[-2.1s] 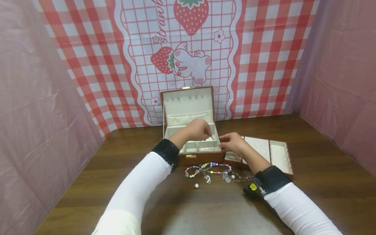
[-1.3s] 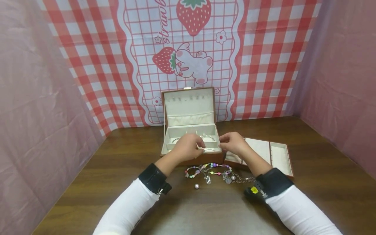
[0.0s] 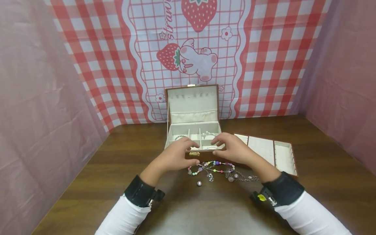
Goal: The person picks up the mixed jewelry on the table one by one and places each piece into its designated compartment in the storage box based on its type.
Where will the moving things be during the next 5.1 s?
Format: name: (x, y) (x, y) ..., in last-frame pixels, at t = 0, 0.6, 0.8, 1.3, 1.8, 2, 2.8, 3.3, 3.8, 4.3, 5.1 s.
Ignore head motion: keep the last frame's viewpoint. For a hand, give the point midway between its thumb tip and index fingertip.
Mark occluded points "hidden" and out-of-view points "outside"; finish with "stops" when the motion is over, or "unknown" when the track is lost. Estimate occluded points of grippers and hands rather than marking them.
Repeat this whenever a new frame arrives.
colorful beaded necklace: (211, 168) (211, 168) (206, 167) (207, 167) (210, 162) (208, 158) (215, 158) (217, 157) (212, 155) (202, 160) (193, 136)
left hand: (202, 154) (200, 155) (200, 155) (201, 157) (203, 156) (203, 152) (214, 154) (214, 150) (204, 142) (201, 136) (202, 115)
right hand: (216, 148) (219, 164) (222, 168) (226, 169) (220, 150) (218, 142) (219, 135) (220, 135) (218, 139) (209, 149) (217, 140)

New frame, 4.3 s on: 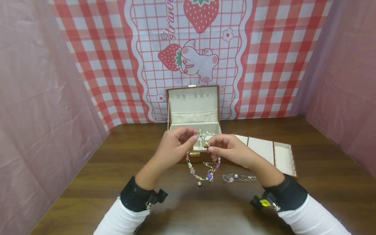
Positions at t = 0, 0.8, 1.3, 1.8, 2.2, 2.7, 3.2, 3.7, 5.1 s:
colorful beaded necklace: (203, 160) (194, 136) (192, 120) (194, 112) (194, 104) (195, 107) (198, 110) stops
left hand: (202, 136) (203, 115) (199, 99) (196, 90) (196, 85) (196, 86) (198, 92) (199, 91) (197, 100)
right hand: (210, 149) (217, 140) (225, 138) (228, 143) stops

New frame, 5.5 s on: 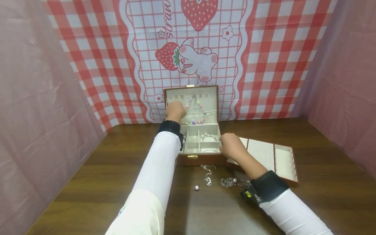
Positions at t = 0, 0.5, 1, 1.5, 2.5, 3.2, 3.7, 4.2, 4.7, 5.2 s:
colorful beaded necklace: (194, 112) (198, 112) (199, 111) (198, 110) (194, 114) (195, 114) (194, 111) (195, 103) (198, 106) (198, 105)
left hand: (185, 111) (192, 119) (200, 121) (203, 124) (198, 125) (201, 127) (196, 119) (196, 108) (199, 114) (199, 113)
right hand: (228, 147) (227, 147) (227, 147) (227, 147) (207, 109) (206, 120) stops

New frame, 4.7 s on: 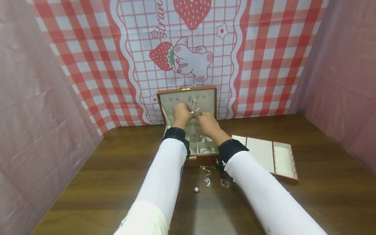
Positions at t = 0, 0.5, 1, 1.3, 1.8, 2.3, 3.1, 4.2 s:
left hand: (196, 114) (196, 113) (196, 115) (194, 119) (195, 120) (195, 119) (198, 129) (196, 161)
right hand: (204, 124) (204, 122) (204, 122) (205, 124) (205, 122) (205, 119) (210, 130) (228, 164)

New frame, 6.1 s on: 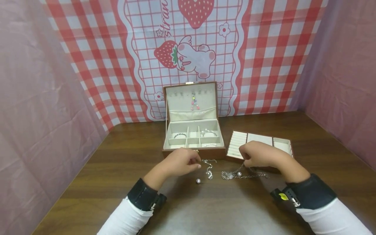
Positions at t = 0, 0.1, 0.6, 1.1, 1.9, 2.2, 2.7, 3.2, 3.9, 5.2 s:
silver chain necklace with round pendant: (240, 172) (240, 171) (239, 169) (236, 167) (225, 162) (212, 164) (199, 159) (186, 159) (179, 127) (175, 100)
left hand: (203, 164) (203, 164) (204, 165) (205, 166) (222, 137) (219, 138) (210, 135) (197, 125) (189, 91) (182, 70)
right hand: (249, 161) (249, 159) (244, 150) (235, 149) (220, 136) (219, 136) (219, 131) (206, 150) (209, 152) (224, 139)

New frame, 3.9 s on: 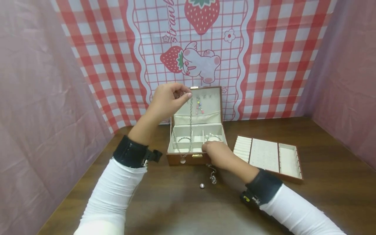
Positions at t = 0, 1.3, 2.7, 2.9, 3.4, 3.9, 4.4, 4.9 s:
silver chain necklace with round pendant: (184, 131) (180, 104) (187, 111) stops
left hand: (194, 95) (188, 74) (189, 94) (189, 95) (190, 96) (187, 106) (191, 124) (192, 124)
right hand: (213, 156) (229, 143) stops

